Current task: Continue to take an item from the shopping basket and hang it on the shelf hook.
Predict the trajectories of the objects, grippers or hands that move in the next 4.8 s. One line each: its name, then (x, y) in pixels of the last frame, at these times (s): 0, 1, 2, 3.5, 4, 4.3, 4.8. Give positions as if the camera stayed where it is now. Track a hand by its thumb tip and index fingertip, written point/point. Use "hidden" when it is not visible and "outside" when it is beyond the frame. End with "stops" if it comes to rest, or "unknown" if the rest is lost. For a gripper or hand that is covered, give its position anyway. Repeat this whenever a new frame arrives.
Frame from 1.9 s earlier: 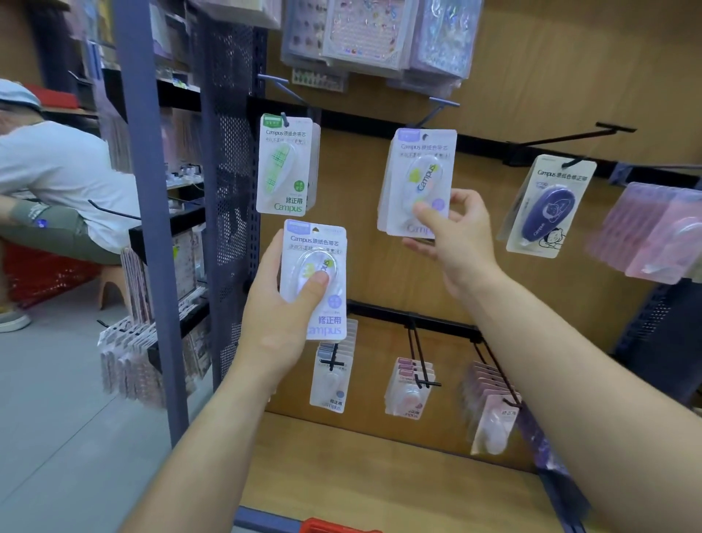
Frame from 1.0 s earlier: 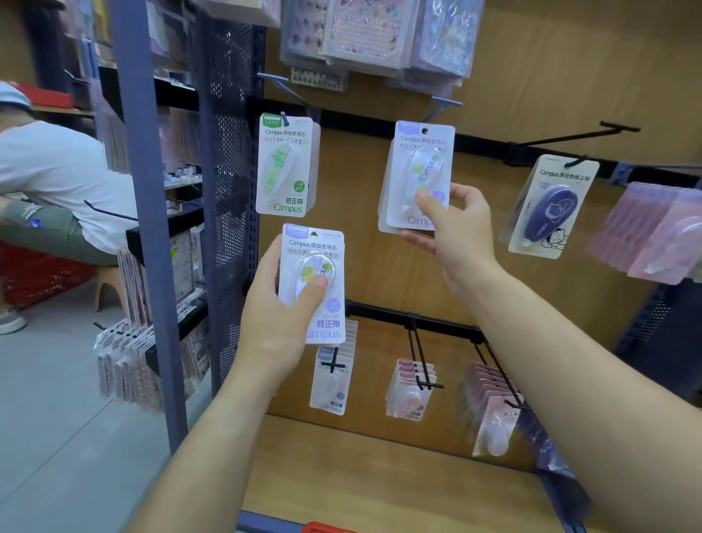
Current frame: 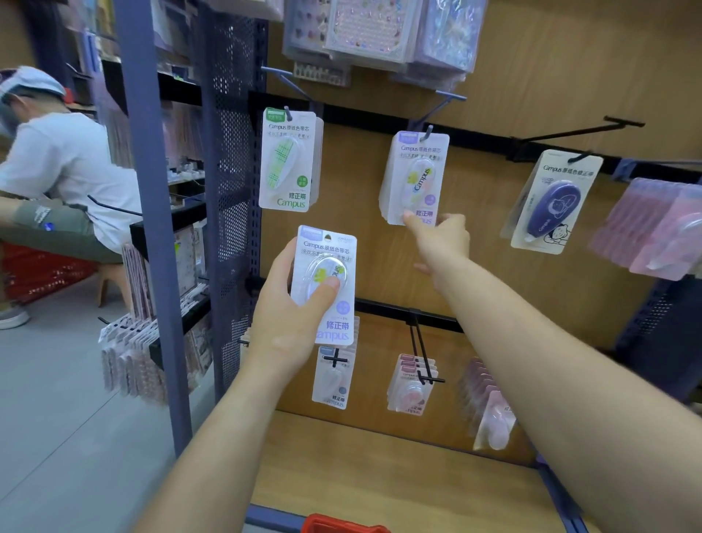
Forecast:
purple-label correction tape pack: (324, 285) (425, 174) (407, 179) (407, 179) (407, 179) (407, 179) hidden
yellow-label correction tape pack: hidden (328, 281) (317, 292) outside outside outside (677, 482)
left hand: (333, 276)/(312, 235) (338, 274)/(301, 233) (319, 287)/(296, 275) (568, 303)/(539, 256) (674, 408)/(646, 360) (637, 480)/(615, 433) (619, 488)/(603, 444)
right hand: (405, 211)/(433, 218) (434, 178)/(436, 175) (354, 273)/(350, 277) outside outside outside (692, 487)/(685, 465)

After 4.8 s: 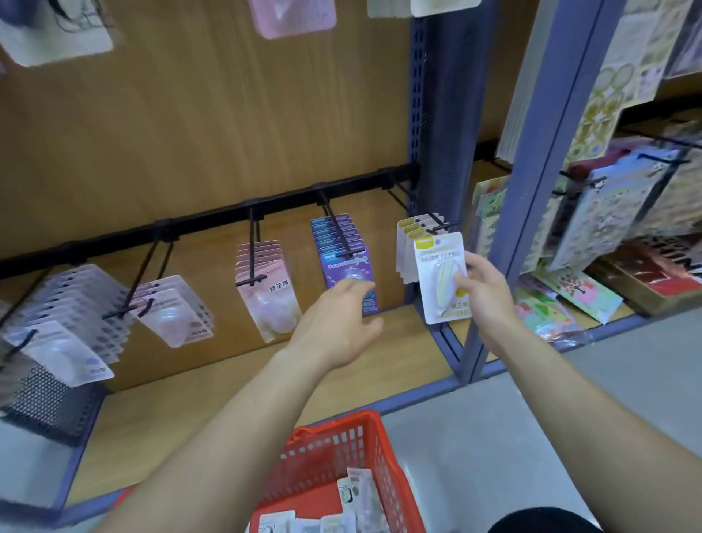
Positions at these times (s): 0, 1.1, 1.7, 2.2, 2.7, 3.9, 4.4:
yellow-label correction tape pack: (443, 278) (416, 244) stops
purple-label correction tape pack: hidden hidden outside outside outside (271, 529) outside
cream cartoon correction tape pack: hidden hidden outside outside outside (285, 517) hidden
left hand: (380, 316)/(371, 277) (347, 339)/(343, 298) outside outside outside outside outside
right hand: (458, 275)/(450, 257) (397, 302)/(413, 293) outside/(313, 515) outside/(300, 510) outside/(286, 522) (271, 532)/(274, 519) outside/(317, 503)

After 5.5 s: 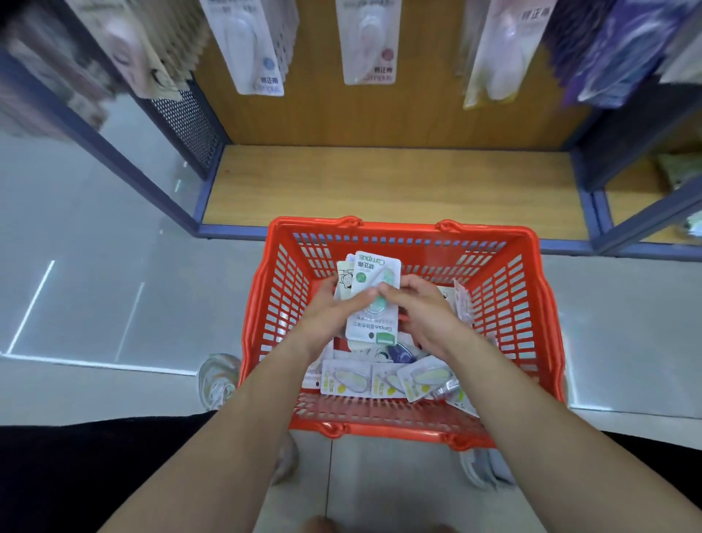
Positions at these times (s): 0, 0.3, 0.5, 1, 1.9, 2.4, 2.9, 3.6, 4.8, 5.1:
green-label correction tape pack: (374, 298) (374, 321) (378, 341) (389, 345) (390, 311) (378, 253) (372, 185) (449, 139) hidden hidden
cream cartoon correction tape pack: (344, 288) (356, 295) (366, 310) (384, 311) (366, 286) (344, 229) (302, 187) (364, 145) hidden hidden
left hand: (374, 291)/(360, 281) (384, 328)/(373, 292) (388, 352)/(384, 303) (387, 347)/(387, 296) (402, 294)/(379, 251) (360, 226)/(365, 227) (352, 126)/(351, 118) (391, 135)/(346, 77) unknown
right hand: (378, 288)/(381, 290) (382, 289)/(394, 251) (391, 340)/(378, 271) (401, 354)/(390, 324) (378, 335)/(376, 296) (361, 259)/(371, 224) (357, 171)/(369, 153) (435, 147)/(462, 94) unknown

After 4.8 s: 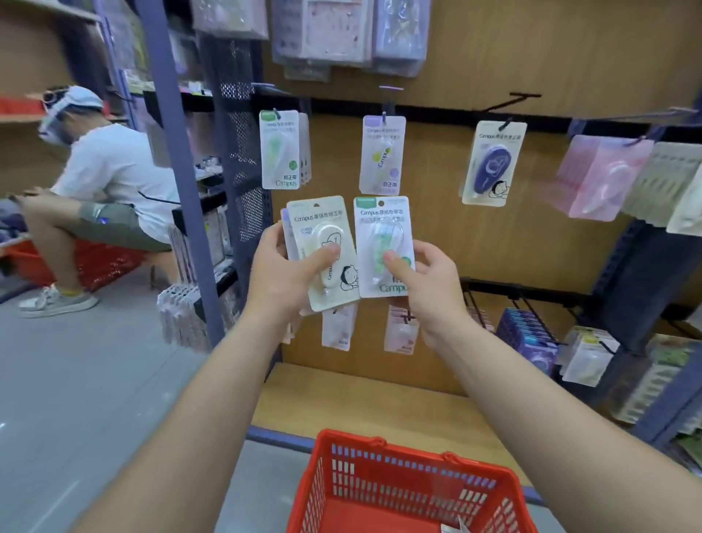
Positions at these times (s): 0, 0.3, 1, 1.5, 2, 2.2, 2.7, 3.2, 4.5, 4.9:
green-label correction tape pack: (384, 246) (320, 192) (277, 147) (289, 148) stops
cream cartoon correction tape pack: (325, 253) (263, 247) (246, 238) (245, 243) (282, 257) (308, 252) (425, 270) (657, 239) outside outside
purple-label correction tape pack: (290, 247) (227, 242) (217, 237) (214, 240) (253, 260) (281, 270) (377, 286) (537, 264) (575, 250) (542, 303)
left hand: (337, 249)/(304, 222) (269, 245)/(245, 227) (252, 236)/(228, 218) (248, 240)/(224, 221) (283, 248)/(269, 241) (294, 255)/(288, 244) (390, 279)/(380, 261) (553, 265)/(529, 237) (597, 256)/(557, 227) (530, 307)/(517, 277)
right hand: (386, 253)/(393, 243) (321, 199)/(331, 189) (277, 147)/(292, 146) (286, 161)/(306, 167) (282, 262)/(292, 259) (308, 259)/(318, 259) (422, 275)/(431, 273) (660, 243)/(666, 237) (595, 260)/(594, 254) (549, 315)/(547, 309)

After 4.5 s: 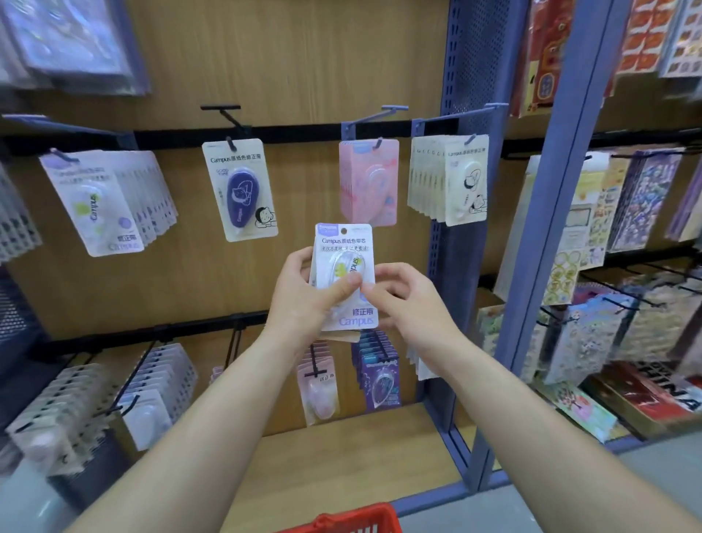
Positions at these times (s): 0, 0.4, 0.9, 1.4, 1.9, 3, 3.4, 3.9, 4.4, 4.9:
purple-label correction tape pack: (346, 276) (331, 345) (270, 418) (220, 481) (149, 491) (85, 205) stops
cream cartoon correction tape pack: hidden (292, 342) (226, 446) (166, 502) (81, 516) outside (33, 355) (318, 274) (475, 179) (473, 176)
left hand: (362, 279)/(326, 252) (316, 356)/(299, 320) (239, 449)/(232, 417) (179, 498)/(178, 464) (99, 507)/(87, 479) outside (17, 349)/(13, 331) (302, 268)/(299, 256) (382, 223)/(373, 187) (388, 219)/(383, 184)
right hand: (363, 284)/(366, 275) (339, 358)/(340, 348) (280, 434)/(280, 417) (229, 497)/(229, 479) (157, 512)/(157, 493) (80, 209)/(109, 203) (65, 341)/(80, 331) (337, 268)/(342, 254) (491, 169)/(484, 163) (489, 167)/(478, 164)

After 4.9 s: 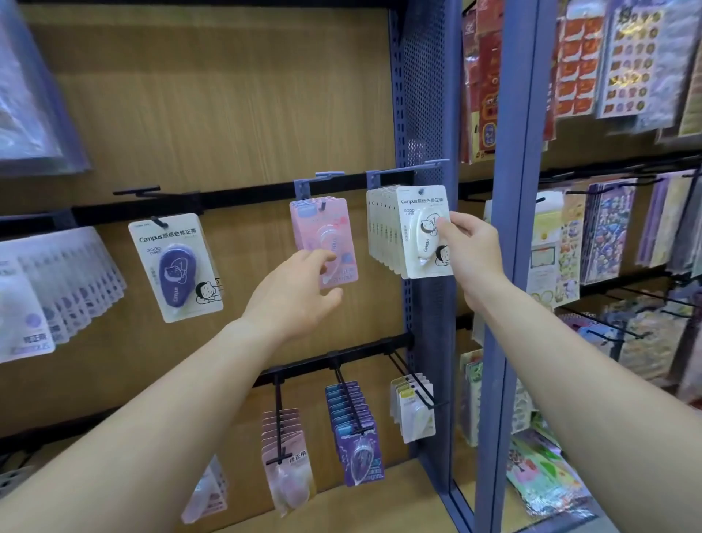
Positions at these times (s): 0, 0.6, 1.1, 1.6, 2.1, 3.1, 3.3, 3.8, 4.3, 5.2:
left hand: (342, 283)/(334, 245) (293, 400)/(289, 356) outside outside outside outside outside outside outside outside
right hand: (442, 220)/(430, 217) (376, 347)/(399, 334) outside outside outside outside outside outside outside outside

